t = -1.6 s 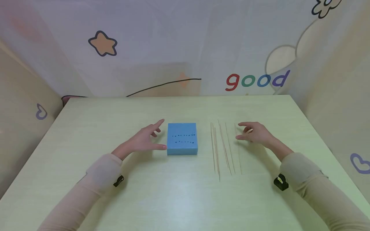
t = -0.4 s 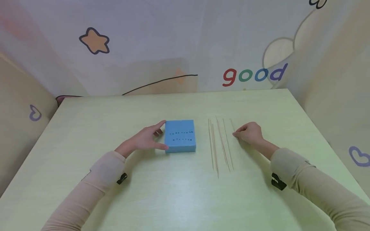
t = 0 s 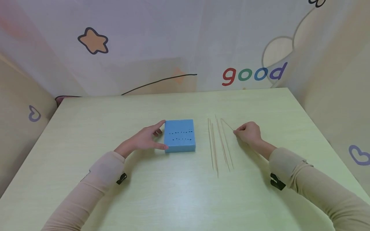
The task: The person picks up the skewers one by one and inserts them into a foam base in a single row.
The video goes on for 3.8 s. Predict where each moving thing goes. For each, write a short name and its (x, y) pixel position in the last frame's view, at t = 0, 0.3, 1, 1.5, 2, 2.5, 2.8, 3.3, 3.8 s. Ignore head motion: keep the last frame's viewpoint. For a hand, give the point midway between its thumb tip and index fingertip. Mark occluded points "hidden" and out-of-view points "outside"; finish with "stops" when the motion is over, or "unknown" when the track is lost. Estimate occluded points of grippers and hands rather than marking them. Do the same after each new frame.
thin bamboo skewer: (238, 135) (239, 134) (241, 130) (241, 123) (235, 102) (221, 95) (208, 98) (186, 105) (177, 108)
right hand: (234, 132) (234, 131) (237, 122) (238, 116) (230, 105) (218, 97) (207, 97) (186, 104) (177, 109)

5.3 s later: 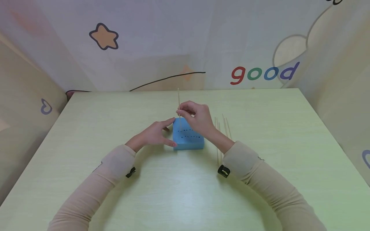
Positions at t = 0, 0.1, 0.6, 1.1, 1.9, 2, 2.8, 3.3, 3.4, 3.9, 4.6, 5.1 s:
thin bamboo skewer: (231, 141) (231, 141) (231, 141) (231, 141) (231, 141) (231, 141) (231, 143) (233, 143) (233, 143) (233, 141) (239, 133) (240, 112)
right hand: (181, 112) (182, 111) (197, 113) (214, 115) (225, 121) (225, 121) (227, 123) (228, 122) (228, 122) (229, 121) (234, 109) (236, 97)

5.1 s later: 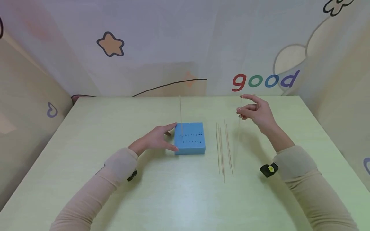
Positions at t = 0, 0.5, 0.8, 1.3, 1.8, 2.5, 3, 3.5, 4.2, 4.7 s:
thin bamboo skewer: (241, 118) (233, 111) (229, 106) (212, 106) (197, 109) (190, 113) (188, 116) stops
right hand: (237, 103) (232, 96) (228, 92) (214, 89) (200, 93) (190, 99) (188, 102) (194, 102) (210, 109) (221, 117)

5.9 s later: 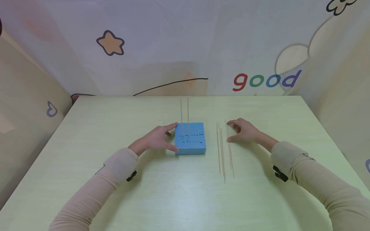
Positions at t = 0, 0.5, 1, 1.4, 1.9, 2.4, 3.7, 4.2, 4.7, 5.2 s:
thin bamboo skewer: (231, 151) (231, 150) (231, 150) (232, 148) (235, 147) (233, 138) (221, 104) (205, 106) (199, 111) (196, 114)
right hand: (226, 130) (227, 130) (226, 130) (229, 128) (231, 125) (232, 115) (222, 90) (207, 91) (201, 96) (196, 101)

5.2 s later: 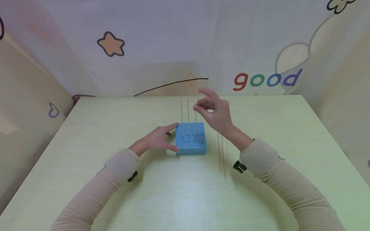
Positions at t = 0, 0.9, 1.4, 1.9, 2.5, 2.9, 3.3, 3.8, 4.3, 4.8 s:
thin bamboo skewer: (227, 144) (227, 144) (227, 144) (227, 144) (227, 144) (227, 144) (227, 144) (227, 143) (232, 140) (234, 113)
right hand: (197, 101) (208, 102) (219, 107) (223, 115) (224, 123) (224, 124) (224, 125) (226, 125) (231, 118) (233, 100)

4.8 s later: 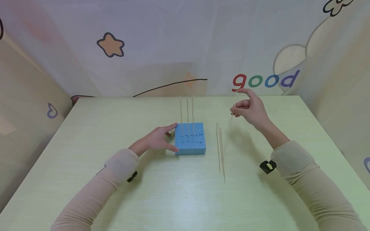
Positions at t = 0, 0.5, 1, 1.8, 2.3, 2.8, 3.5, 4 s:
thin bamboo skewer: (232, 114) (229, 106) (216, 106) (205, 113) (203, 115) stops
right hand: (232, 101) (230, 91) (220, 91) (205, 100) (204, 102) (203, 105) (206, 103) (221, 106)

